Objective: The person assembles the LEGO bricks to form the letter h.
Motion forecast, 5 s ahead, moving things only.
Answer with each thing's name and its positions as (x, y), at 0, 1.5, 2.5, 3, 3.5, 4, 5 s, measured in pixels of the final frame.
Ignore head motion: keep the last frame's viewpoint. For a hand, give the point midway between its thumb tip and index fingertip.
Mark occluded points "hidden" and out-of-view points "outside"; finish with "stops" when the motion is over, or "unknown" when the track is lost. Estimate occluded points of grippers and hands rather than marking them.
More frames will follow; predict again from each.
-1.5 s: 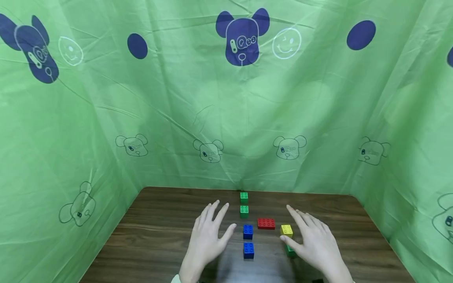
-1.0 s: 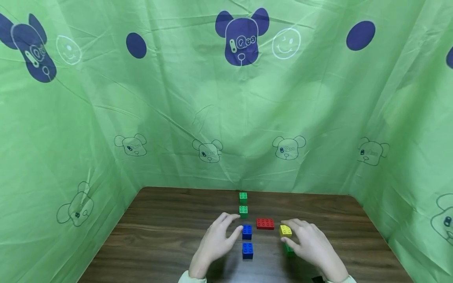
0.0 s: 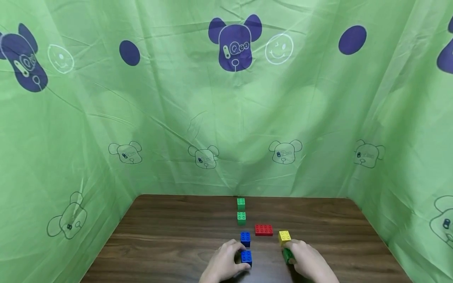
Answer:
blue square brick: (246, 258) (255, 272) (255, 274) (255, 274) (255, 274) (252, 278) hidden
green square brick: (287, 255) (287, 255) (288, 257) (280, 251) (260, 254) (254, 266) (254, 268)
left hand: (248, 261) (257, 277) stops
right hand: (287, 261) (286, 259) (286, 259) (277, 253) (258, 257) (250, 271) (251, 274)

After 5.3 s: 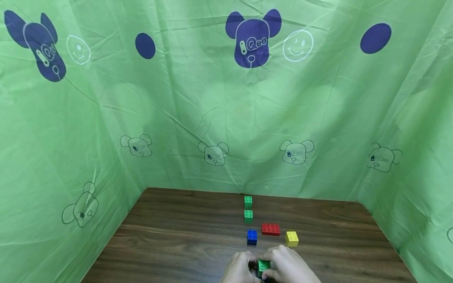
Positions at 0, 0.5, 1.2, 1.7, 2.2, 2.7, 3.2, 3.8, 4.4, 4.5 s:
right hand: (258, 273) (257, 272) (258, 272) (258, 273) (258, 272) (258, 271) (259, 270) (258, 270) (286, 235) (287, 237)

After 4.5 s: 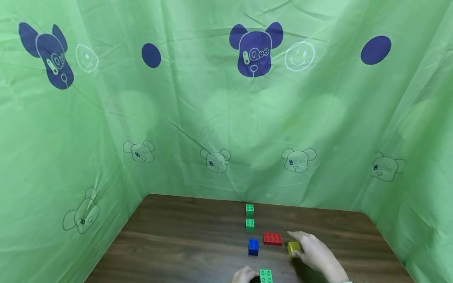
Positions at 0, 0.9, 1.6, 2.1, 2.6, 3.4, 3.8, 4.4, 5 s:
blue square brick: hidden hidden (224, 263) (207, 259) stops
green square brick: (265, 276) (266, 276) (223, 253) (205, 248) stops
left hand: outside outside (223, 262) (204, 257) (202, 259) (214, 234) (249, 231) (256, 247) (256, 249)

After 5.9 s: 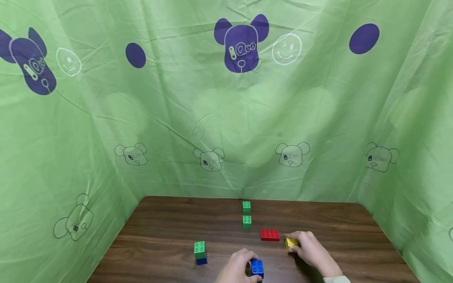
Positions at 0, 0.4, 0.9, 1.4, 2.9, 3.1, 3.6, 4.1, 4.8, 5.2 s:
yellow square brick: (291, 244) (291, 243) (290, 243) (282, 253) (261, 278) stops
blue square brick: (257, 268) (261, 278) (262, 279) (263, 280) hidden hidden hidden hidden hidden hidden
left hand: (261, 274) outside stops
right hand: (287, 244) (287, 244) (286, 244) (278, 254) outside outside outside stops

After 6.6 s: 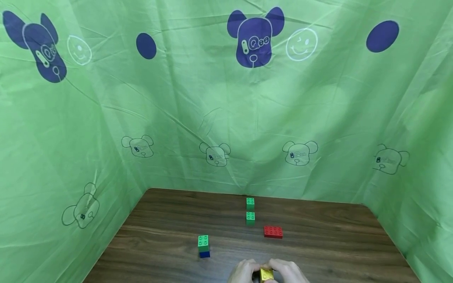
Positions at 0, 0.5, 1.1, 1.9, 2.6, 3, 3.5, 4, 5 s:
blue square brick: (205, 254) (205, 254) (205, 254) (205, 254) (205, 254) (205, 254) (208, 255) (210, 255) (254, 278)
green square brick: (203, 243) (203, 243) (203, 243) (203, 243) (203, 243) (203, 243) (205, 243) (208, 243) (252, 264)
yellow square brick: (266, 274) (266, 275) (267, 273) (272, 271) (293, 264) (294, 267) stops
left hand: (266, 282) (267, 281) (264, 282) (268, 279) (225, 240) (207, 241) (207, 247) (210, 247) (257, 268)
right hand: (263, 277) (261, 278) (262, 278) (268, 273) (289, 268) stops

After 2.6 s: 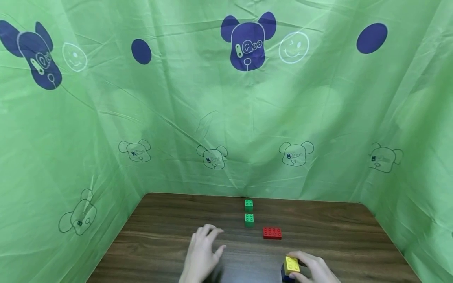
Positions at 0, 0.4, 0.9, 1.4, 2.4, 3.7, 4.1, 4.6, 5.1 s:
blue square brick: (204, 258) (204, 258) (207, 258) (209, 258) (253, 279) hidden hidden hidden hidden
green square brick: (202, 246) (202, 246) (204, 246) (207, 246) (251, 265) (265, 270) stops
left hand: (223, 242) (205, 244) (205, 250) (209, 250) (256, 269) (267, 276) (266, 277) (266, 275) (268, 269)
right hand: (288, 269) (290, 271) (290, 272) (290, 271) (290, 270) (302, 244) (280, 230) (268, 235) (269, 235)

